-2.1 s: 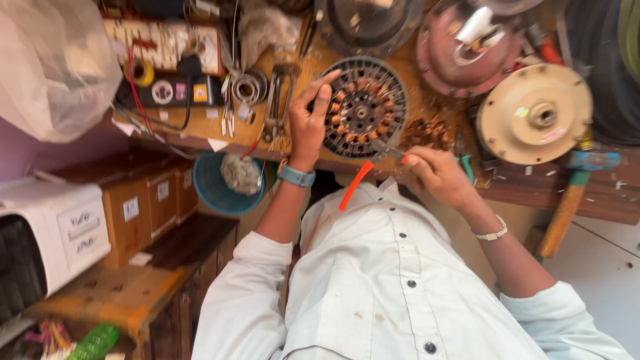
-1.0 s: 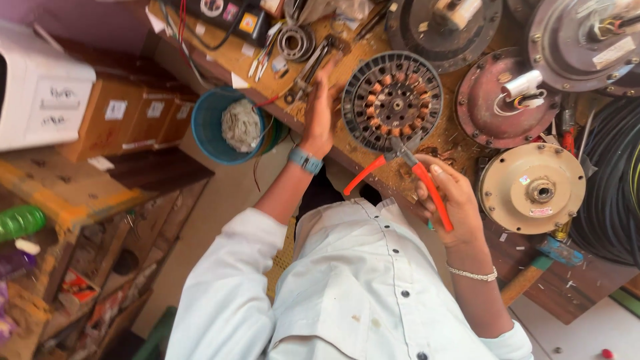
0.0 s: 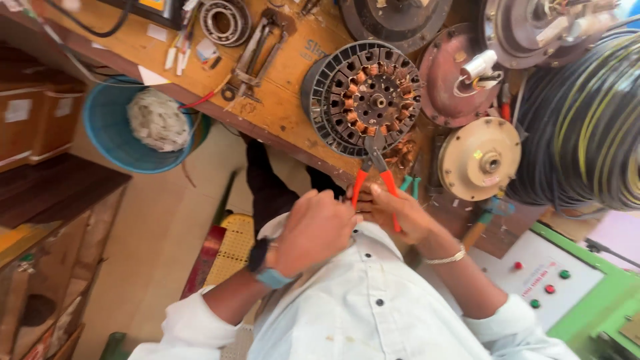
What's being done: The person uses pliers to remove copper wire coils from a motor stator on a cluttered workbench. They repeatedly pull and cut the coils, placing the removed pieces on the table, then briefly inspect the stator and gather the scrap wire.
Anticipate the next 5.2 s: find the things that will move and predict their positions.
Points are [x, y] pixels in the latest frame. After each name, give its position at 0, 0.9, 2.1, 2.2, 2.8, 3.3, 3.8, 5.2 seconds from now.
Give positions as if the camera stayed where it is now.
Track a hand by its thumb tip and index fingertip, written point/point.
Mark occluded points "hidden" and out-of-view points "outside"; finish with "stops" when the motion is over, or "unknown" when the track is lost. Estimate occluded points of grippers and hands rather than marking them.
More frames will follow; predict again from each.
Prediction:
motor stator with copper coils and shaft: [377, 100] [383, 96] [405, 111] [399, 111] [430, 139] [386, 149] [378, 131] [390, 128]
red-handled cutters: [375, 173] [391, 187] [407, 138] stops
green-handled needle-nose pliers: [411, 180] [411, 180] [411, 180] [411, 180] [411, 180] [411, 180] [411, 180] [402, 201]
left hand: [349, 221]/[344, 225] [332, 200]/[337, 177] [405, 124]/[400, 103] [413, 121]/[410, 97] [451, 162]/[449, 148] [303, 173]/[298, 135] [308, 180]/[307, 161] [394, 143]/[402, 122]
right hand: [377, 188]/[352, 191] [380, 215]/[377, 180] [423, 164]/[415, 157] [437, 167]/[428, 160] [424, 183]/[413, 169] [464, 175]/[454, 162] [411, 151]/[416, 120] [424, 222]/[424, 210]

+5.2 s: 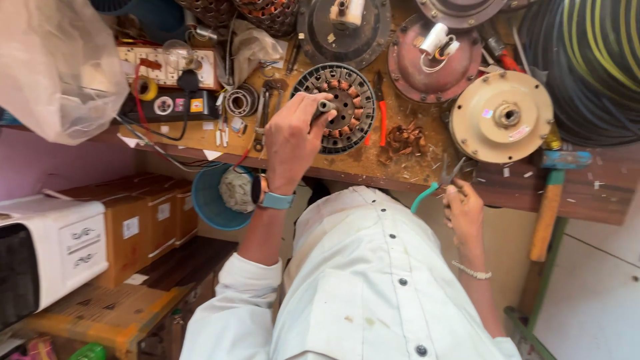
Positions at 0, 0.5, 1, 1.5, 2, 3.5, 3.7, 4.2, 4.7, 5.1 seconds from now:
motor stator with copper coils and shaft: [335, 108] [332, 112] [331, 111] [338, 114] [338, 110] [328, 119] [330, 112] [341, 122] [346, 117] [348, 117]
round black ribbed plastic stand: [333, 108] [333, 108] [333, 108] [341, 114] [342, 113] [331, 116] [333, 111] [344, 119] [349, 116] [352, 116]
green-handled needle-nose pliers: [440, 185] [412, 155] [397, 152] [397, 134] [402, 130] [437, 168] [437, 167] [405, 160] stops
left hand: [333, 115]/[328, 97] [337, 113]/[330, 98] [334, 121]/[332, 99] [330, 72]/[341, 65] [332, 73]/[342, 71] [304, 73]/[319, 77] [310, 76]/[318, 71] [333, 84]/[342, 67] [333, 82]/[333, 50] [338, 83]/[326, 41]
right hand: [449, 190]/[449, 181] [415, 166]/[413, 148] [394, 165]/[396, 145] [396, 155]/[392, 137] [396, 148]/[394, 131] [435, 163]/[441, 152] [428, 168]/[432, 157] [395, 169]/[397, 149] stops

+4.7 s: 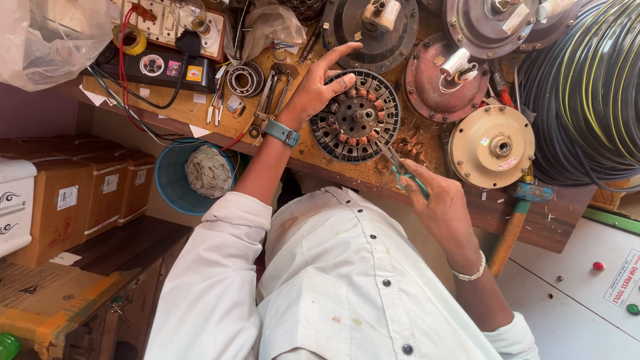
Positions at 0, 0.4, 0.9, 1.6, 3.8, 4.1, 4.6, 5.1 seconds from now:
motor stator with copper coils and shaft: [357, 117] [359, 118] [355, 117] [353, 117] hidden [341, 123] [350, 117] [349, 121]
round black ribbed plastic stand: [354, 116] [357, 117] [352, 115] [350, 115] hidden [340, 122] [348, 115] [347, 118]
green-handled needle-nose pliers: [399, 169] [399, 168] [394, 166] [395, 166] [422, 188] [427, 204] [388, 172] [385, 170]
left hand: [353, 79]/[358, 46] [358, 81]/[353, 35] [353, 79]/[351, 35] [352, 81]/[364, 73] unknown
right hand: [404, 180]/[406, 157] [402, 178]/[405, 157] [396, 178]/[399, 155] [392, 181]/[395, 153] [426, 191]/[432, 183] [433, 210]/[434, 201] [391, 184]/[393, 162] [376, 179]/[378, 151]

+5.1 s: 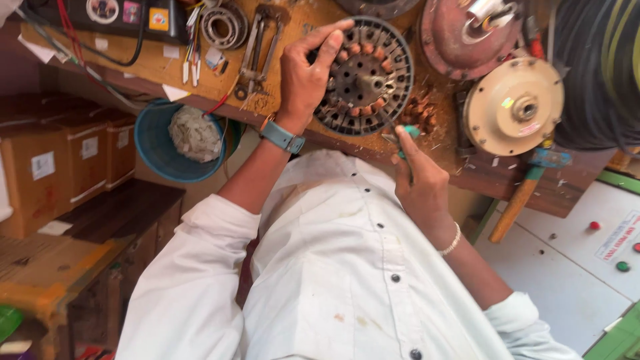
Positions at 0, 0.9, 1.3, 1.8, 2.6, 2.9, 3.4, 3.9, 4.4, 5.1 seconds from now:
motor stator with copper coils and shaft: [361, 80] [355, 69] [376, 76] [376, 76] [357, 80] [358, 72] [368, 78] [370, 71] [361, 73] [368, 73]
round black ribbed plastic stand: [358, 76] [355, 66] [373, 74] [373, 74] [362, 77] [359, 70] [368, 74] [367, 66] stops
green-handled needle-nose pliers: [405, 138] [387, 124] [407, 152] [418, 175] [450, 155] [432, 153] [416, 141] [406, 137] [401, 133] [401, 138]
copper wire coil: [380, 104] [376, 107] [400, 143] [416, 167] hidden hidden hidden hidden hidden hidden
copper wire coil: hidden hidden [384, 104] [384, 104] [384, 104] [384, 104] [384, 104] [385, 95] [377, 91] [387, 99]
left hand: [337, 34]/[346, 21] [331, 28]/[336, 22] [330, 52]/[329, 43] [406, 158]/[403, 153] [313, 78]/[310, 65] [312, 93]/[316, 84] [343, 24]/[351, 14] [356, 26]/outside [347, 25]/[351, 5] [352, 22]/[355, 1]
right hand: [395, 148]/[397, 115] [388, 130]/[390, 107] [403, 150]/[411, 134] [431, 171]/[429, 152] [464, 155]/[462, 145] [448, 165]/[451, 146] [419, 158]/[421, 124] [406, 151]/[412, 123] [406, 150]/[408, 121] [397, 144]/[401, 131]

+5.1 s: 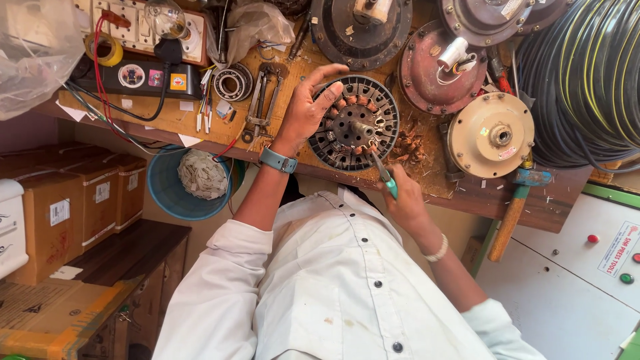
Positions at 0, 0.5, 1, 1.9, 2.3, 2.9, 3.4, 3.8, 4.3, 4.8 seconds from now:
green-handled needle-nose pliers: [387, 178] [414, 178] [423, 187] [388, 176] [382, 174] [375, 167] [428, 191] [431, 189] [403, 202] [424, 193]
copper wire coil: [373, 146] [420, 158] hidden hidden hidden hidden hidden hidden hidden hidden
copper wire coil: [358, 150] [358, 150] [358, 150] [365, 145] [365, 144] [367, 151] [428, 162] hidden hidden hidden
left hand: [340, 86]/[343, 68] [334, 87]/[334, 64] [332, 90]/[332, 73] [331, 84]/[340, 80] [327, 86]/[336, 79] [328, 84]/[333, 77] [322, 98]/[310, 79] [286, 108]/[298, 99] [272, 129]/[288, 133] [256, 131]/[272, 135]
right hand: [383, 184]/[387, 172] [399, 176]/[404, 170] [419, 193]/[433, 181] [396, 194]/[393, 164] [381, 186]/[388, 154] [373, 169]/[376, 154] [419, 187]/[427, 189] [435, 191]/[442, 180] [401, 204]/[406, 191] [428, 198]/[432, 187]

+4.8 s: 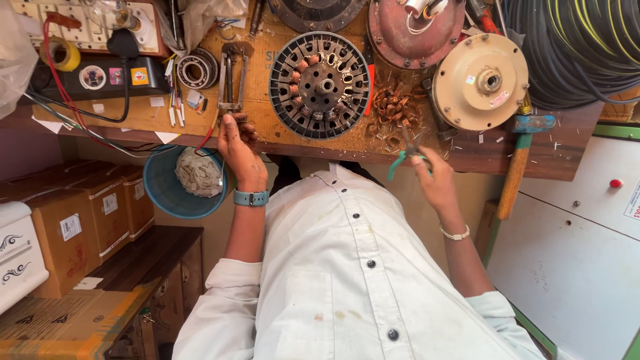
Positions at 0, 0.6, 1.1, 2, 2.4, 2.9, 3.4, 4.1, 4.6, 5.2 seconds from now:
motor stator with copper coils and shaft: [322, 86] [322, 86] [317, 93] [318, 90] [317, 92] [316, 90] [312, 96] [302, 101] stops
round black ribbed plastic stand: [320, 86] [320, 86] [314, 92] [316, 90] [315, 90] [314, 90] [311, 95] [302, 105] stops
green-handled needle-nose pliers: [410, 153] [377, 146] [361, 145] [360, 140] [360, 141] [356, 142] [352, 140] [344, 165] [411, 142] [423, 148]
left hand: [225, 117]/[243, 118] [264, 72]/[273, 69] [283, 69]/[287, 52] [288, 68]/[292, 54] [283, 66]/[288, 51] [283, 68]/[287, 54] [277, 69]/[279, 57] [332, 172]/[336, 165] [338, 145]/[334, 164] unknown
right hand: [414, 157]/[417, 146] [381, 159]/[383, 132] [365, 159]/[366, 134] [367, 154]/[367, 131] [364, 151]/[364, 129] [353, 156]/[353, 140] [353, 144]/[352, 130] [357, 170]/[348, 144] [409, 133]/[410, 122] [409, 137]/[404, 137]

